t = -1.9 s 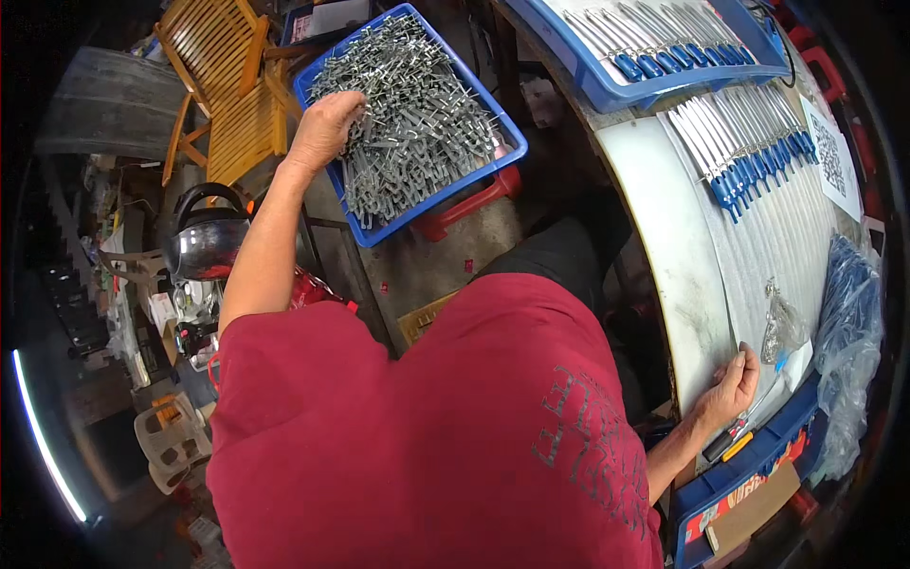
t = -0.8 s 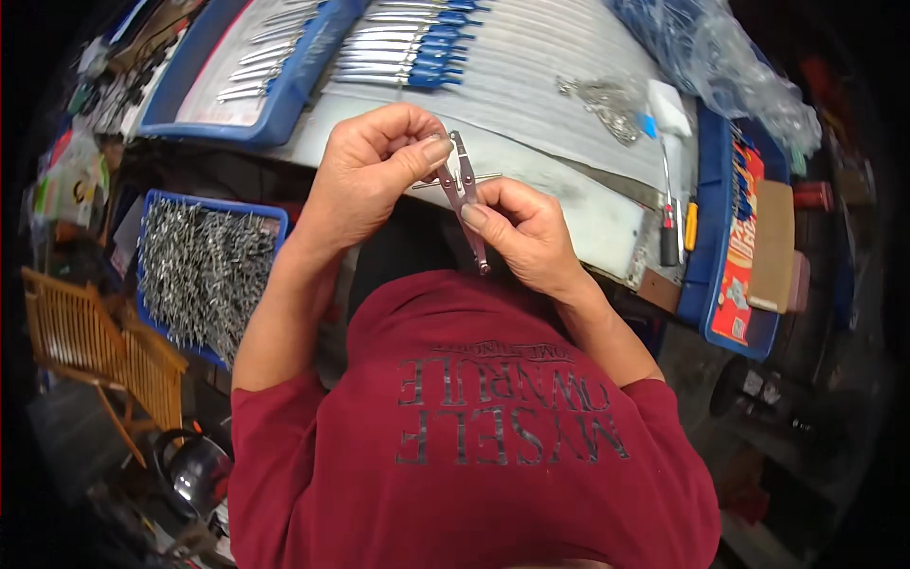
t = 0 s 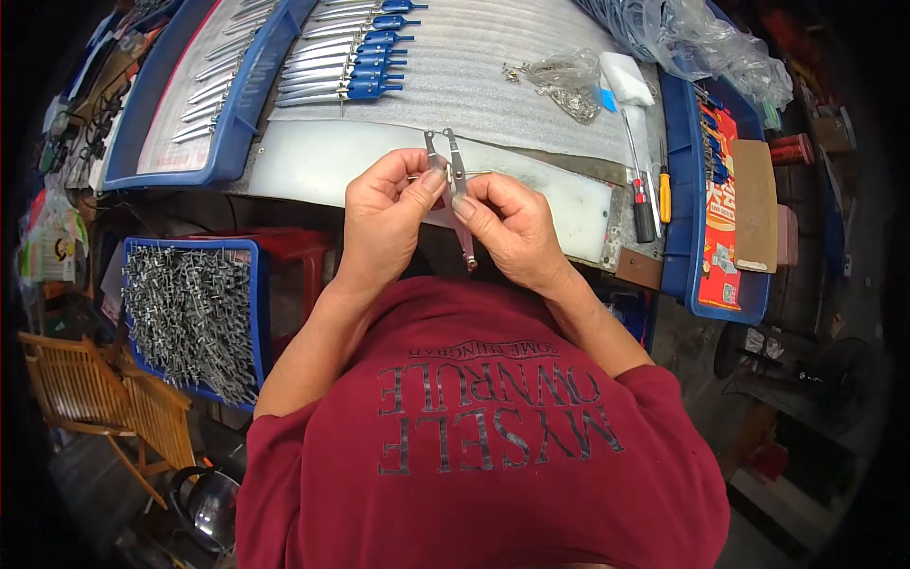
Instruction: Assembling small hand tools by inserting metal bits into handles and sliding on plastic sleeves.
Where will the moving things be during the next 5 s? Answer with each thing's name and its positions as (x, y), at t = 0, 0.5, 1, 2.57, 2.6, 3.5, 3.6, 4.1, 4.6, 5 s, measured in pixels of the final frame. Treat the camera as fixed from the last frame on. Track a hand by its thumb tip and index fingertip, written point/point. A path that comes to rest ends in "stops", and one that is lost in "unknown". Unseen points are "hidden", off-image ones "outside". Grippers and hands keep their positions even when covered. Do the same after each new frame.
left hand: (438, 173)/(445, 162) (443, 179)/(446, 164) (446, 186)/(450, 176) (450, 188)/(455, 182) (449, 187)/(455, 182) (459, 186)/(462, 183) stops
right hand: (461, 205)/(457, 204) (463, 201)/(456, 201) (466, 188)/(462, 192) (471, 188)/(464, 190) stops

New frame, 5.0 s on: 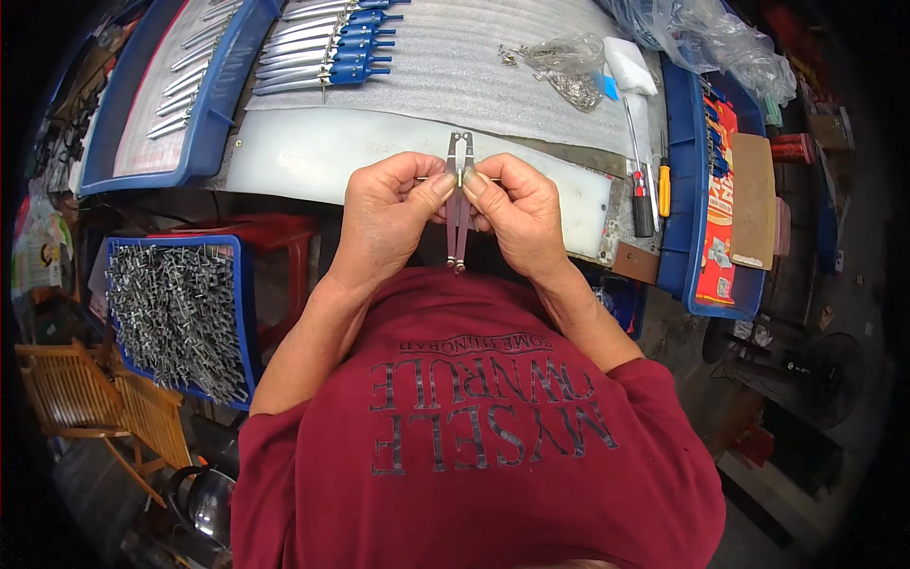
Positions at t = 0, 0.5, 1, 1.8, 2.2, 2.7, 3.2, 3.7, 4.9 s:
silver metal compass legs with threaded cross rod: (459, 199) (457, 195) (460, 190) (463, 181) (464, 178) (461, 179) (459, 177) (458, 169) (460, 183)
left hand: (452, 178)/(457, 176) (448, 171)/(455, 171) (449, 168)/(454, 165) (465, 200)/(471, 193) (467, 199)/(472, 189) (466, 198)/(470, 192) (463, 199)/(466, 193) (430, 183)/(437, 178) (455, 197)/(458, 171)
right hand: (472, 178)/(461, 188) (473, 174)/(459, 177) (474, 164)/(462, 169) unknown

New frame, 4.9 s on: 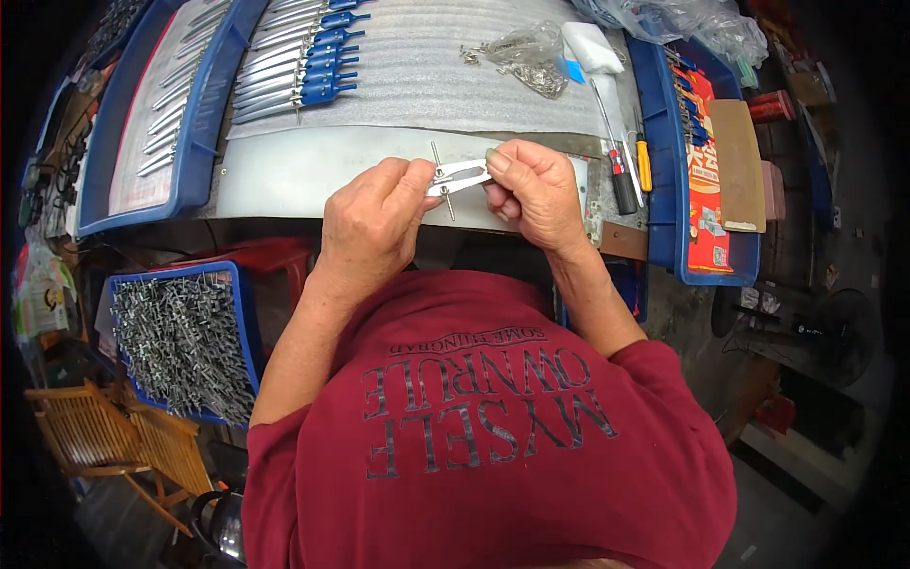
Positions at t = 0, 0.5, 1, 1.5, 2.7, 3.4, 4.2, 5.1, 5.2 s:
right hand: (489, 157)/(486, 180) (498, 156)/(488, 176) (482, 171)/(483, 183) (493, 164)/(482, 179) (478, 176)/(476, 186) (494, 165)/(484, 176) (477, 173)/(481, 180) (492, 161)/(481, 169) unknown

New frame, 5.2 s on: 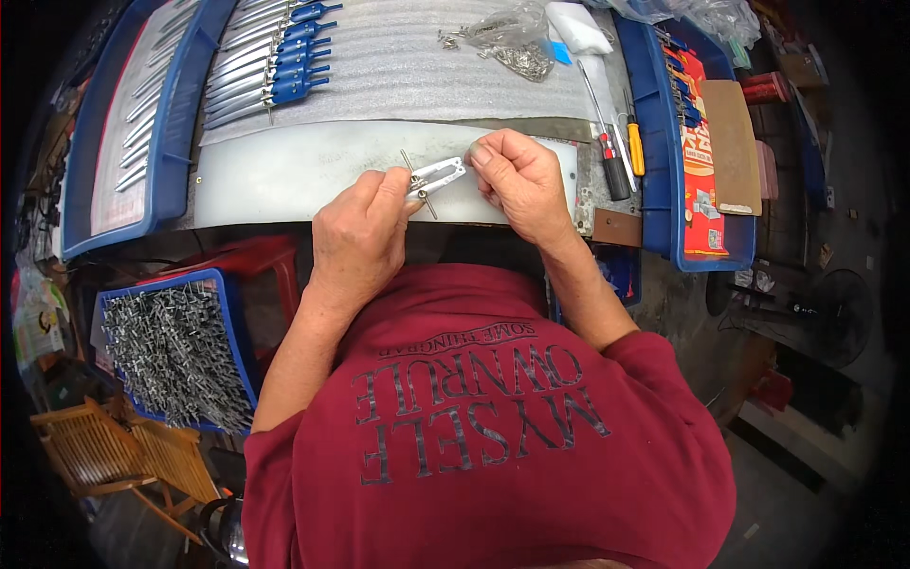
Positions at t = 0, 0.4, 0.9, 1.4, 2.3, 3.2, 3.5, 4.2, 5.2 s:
silver metal compass legs with threaded cross rod: (412, 186) (418, 187) (398, 159) (400, 168) (396, 172) (394, 168) (379, 178) (378, 188) (390, 195)
blue plastic compass head sleeve: hidden hidden hidden hidden hidden (527, 36) (499, 97) (472, 155) (468, 175)
left hand: (411, 202)/(408, 179) (415, 200)/(411, 177) (395, 173)/(391, 151) (394, 184)/(392, 161) (387, 188)/(387, 165) (391, 185)/(388, 158) (382, 193)/(372, 165) (374, 203)/(372, 175) (387, 212)/(383, 185)

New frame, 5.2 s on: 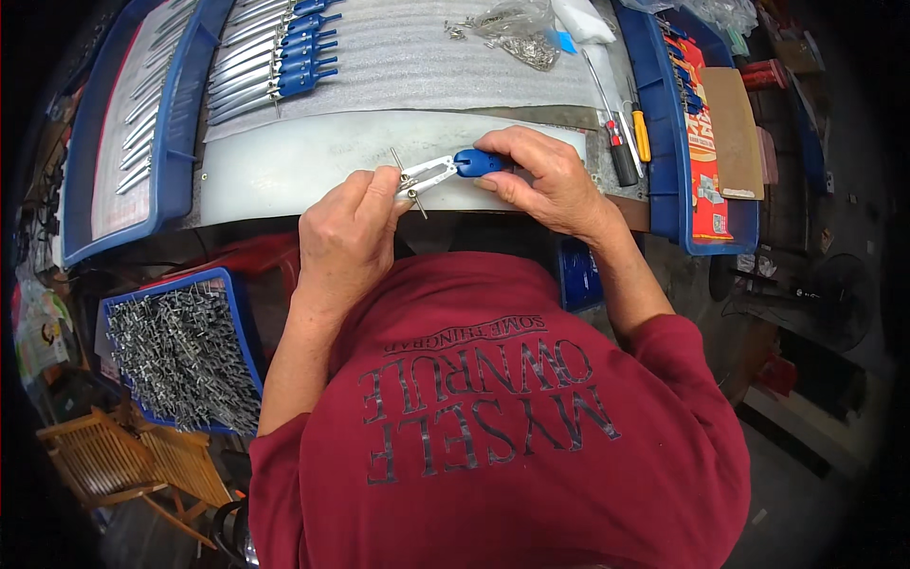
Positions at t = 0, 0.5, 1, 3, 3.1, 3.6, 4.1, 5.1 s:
silver metal compass legs with threaded cross rod: (404, 185) (420, 196) (427, 209) (426, 221) (426, 221) (422, 222) (432, 225) (439, 222)
blue plastic compass head sleeve: (481, 164) (476, 180) (478, 194) (481, 210) (482, 210) (480, 212) (469, 218) (479, 215)
left hand: (400, 203)/(396, 175) (409, 214)/(412, 183) (420, 225)/(420, 198) (420, 239)/(422, 213) (421, 239)/(423, 213) (419, 241)/(420, 215) (429, 242)/(427, 219) (435, 241)/(437, 213)
right hand: (485, 186)/(482, 151) (486, 194)/(478, 162) (486, 209)/(474, 179) (486, 229)/(477, 194) (486, 229)/(476, 194) (486, 231)/(478, 198) (480, 238)/(469, 204) (486, 234)/(475, 193)

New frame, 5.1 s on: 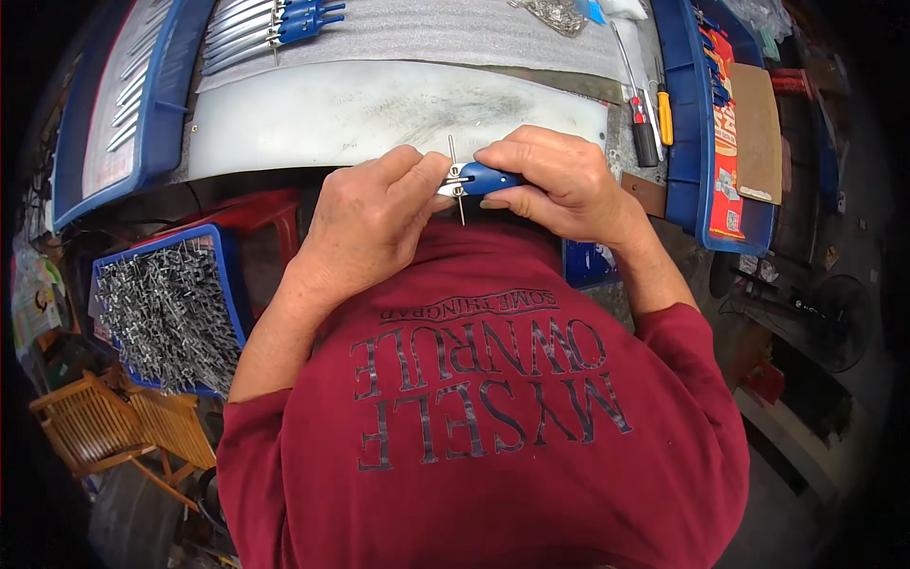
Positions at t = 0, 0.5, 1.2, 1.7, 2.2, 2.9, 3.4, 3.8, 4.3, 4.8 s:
silver metal compass legs with threaded cross rod: (445, 182) (448, 177) (450, 174) (450, 175) (445, 173) (444, 164) stops
blue plastic compass head sleeve: (489, 178) (494, 173) (496, 170) (497, 173) (491, 166) (489, 155) stops
left hand: (438, 202)/(444, 172) (441, 201)/(445, 168) (441, 195)/(447, 164) (440, 199)/(446, 169) (437, 194)/(442, 157) (436, 183)/(440, 150) stops
right hand: (495, 199)/(487, 153) (498, 190)/(491, 148) (495, 195)/(490, 154) (499, 201)/(493, 160) (489, 189)/(485, 148) (493, 183)/(490, 127) (492, 174)/(494, 134) stops

